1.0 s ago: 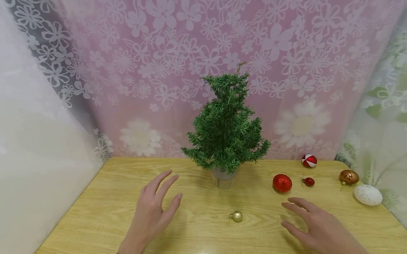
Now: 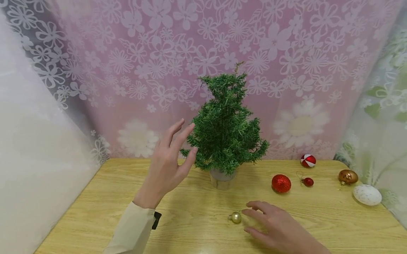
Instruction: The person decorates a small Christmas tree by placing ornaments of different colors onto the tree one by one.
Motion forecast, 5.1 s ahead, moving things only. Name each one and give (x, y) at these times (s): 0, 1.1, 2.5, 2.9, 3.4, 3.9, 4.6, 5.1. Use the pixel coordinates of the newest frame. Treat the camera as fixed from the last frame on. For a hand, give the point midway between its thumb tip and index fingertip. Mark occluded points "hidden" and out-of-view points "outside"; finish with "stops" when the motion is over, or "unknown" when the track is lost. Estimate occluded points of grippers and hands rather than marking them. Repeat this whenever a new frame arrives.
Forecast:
small gold ball ornament: (236, 218) (237, 220) (254, 205) (256, 206) (258, 206) (264, 198) (270, 192) (274, 189)
left hand: (199, 137) (208, 134) (210, 136) (210, 142) (207, 144) (208, 154) (207, 162) (213, 166)
right hand: (246, 220) (238, 223) (257, 210) (259, 211) (261, 211) (267, 203) (275, 197) (279, 195)

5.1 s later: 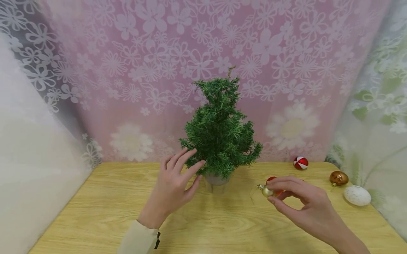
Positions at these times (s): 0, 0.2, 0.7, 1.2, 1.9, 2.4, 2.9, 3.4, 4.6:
small gold ball ornament: (268, 191) (264, 191) (255, 191) (244, 197) (246, 199) (253, 208) (245, 213) (227, 198) (216, 155)
left hand: (208, 169) (214, 176) (226, 187) (234, 197) (225, 193) (228, 198) (231, 199) (225, 191) (207, 145)
right hand: (273, 196) (269, 195) (260, 195) (249, 201) (248, 205) (247, 208) (244, 205) (245, 197) (227, 144)

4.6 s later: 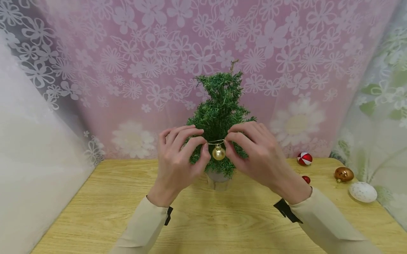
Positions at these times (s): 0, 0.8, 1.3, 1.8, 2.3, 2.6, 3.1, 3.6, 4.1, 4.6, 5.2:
small gold ball ornament: (219, 153) (210, 131) (214, 132) (189, 131) stops
large red textured ball ornament: (279, 184) (279, 184) (279, 184) (279, 184) (279, 184) (279, 184) (279, 184) (279, 184) (279, 183) (283, 185) (287, 188)
left hand: (209, 143) (203, 117) (205, 119) (208, 116) (218, 109) (217, 111) (207, 110) (201, 109) (197, 107) (197, 108) (209, 136)
right hand: (230, 141) (223, 120) (223, 123) (244, 132) (273, 142) (279, 146) (291, 155) (285, 173) (279, 181) (280, 185) (283, 187)

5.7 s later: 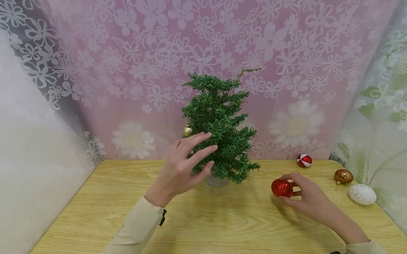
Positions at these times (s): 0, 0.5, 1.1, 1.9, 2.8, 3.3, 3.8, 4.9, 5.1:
large red textured ball ornament: (282, 188) (278, 186) (280, 186) (279, 186) (272, 184) (264, 176) (257, 176) (248, 185) (252, 186)
left hand: (219, 154) (218, 158) (217, 159) (218, 158) (218, 159) (218, 157) (219, 171) (230, 189) (226, 184)
right hand: (282, 189) (282, 185) (286, 185) (285, 188) (278, 186) (272, 178) (265, 178) (257, 189) (256, 189)

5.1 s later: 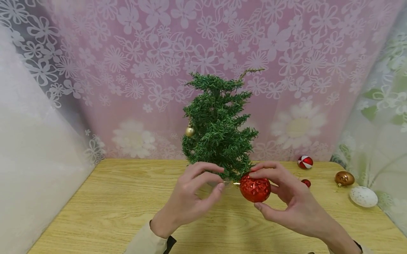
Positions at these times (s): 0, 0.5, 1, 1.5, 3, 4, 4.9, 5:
large red textured ball ornament: (255, 188) (262, 192) (261, 198) (231, 208) (229, 165) (224, 150) (220, 154) (220, 154)
left hand: (228, 185) (228, 187) (234, 192) (233, 192) (226, 141) (226, 128) (231, 131) (234, 132)
right hand: (258, 190) (255, 197) (245, 197) (246, 194) (239, 144) (239, 127) (253, 140) (262, 143)

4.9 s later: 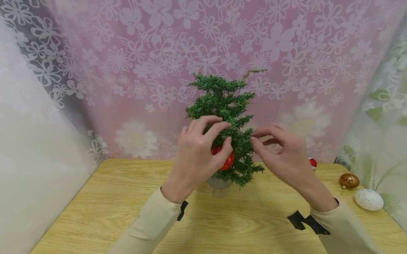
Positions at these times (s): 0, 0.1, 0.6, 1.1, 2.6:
left hand: (234, 132) (237, 133) (239, 137) (235, 138) (213, 138)
right hand: (256, 141) (265, 144) (308, 156) (319, 167) (348, 182)

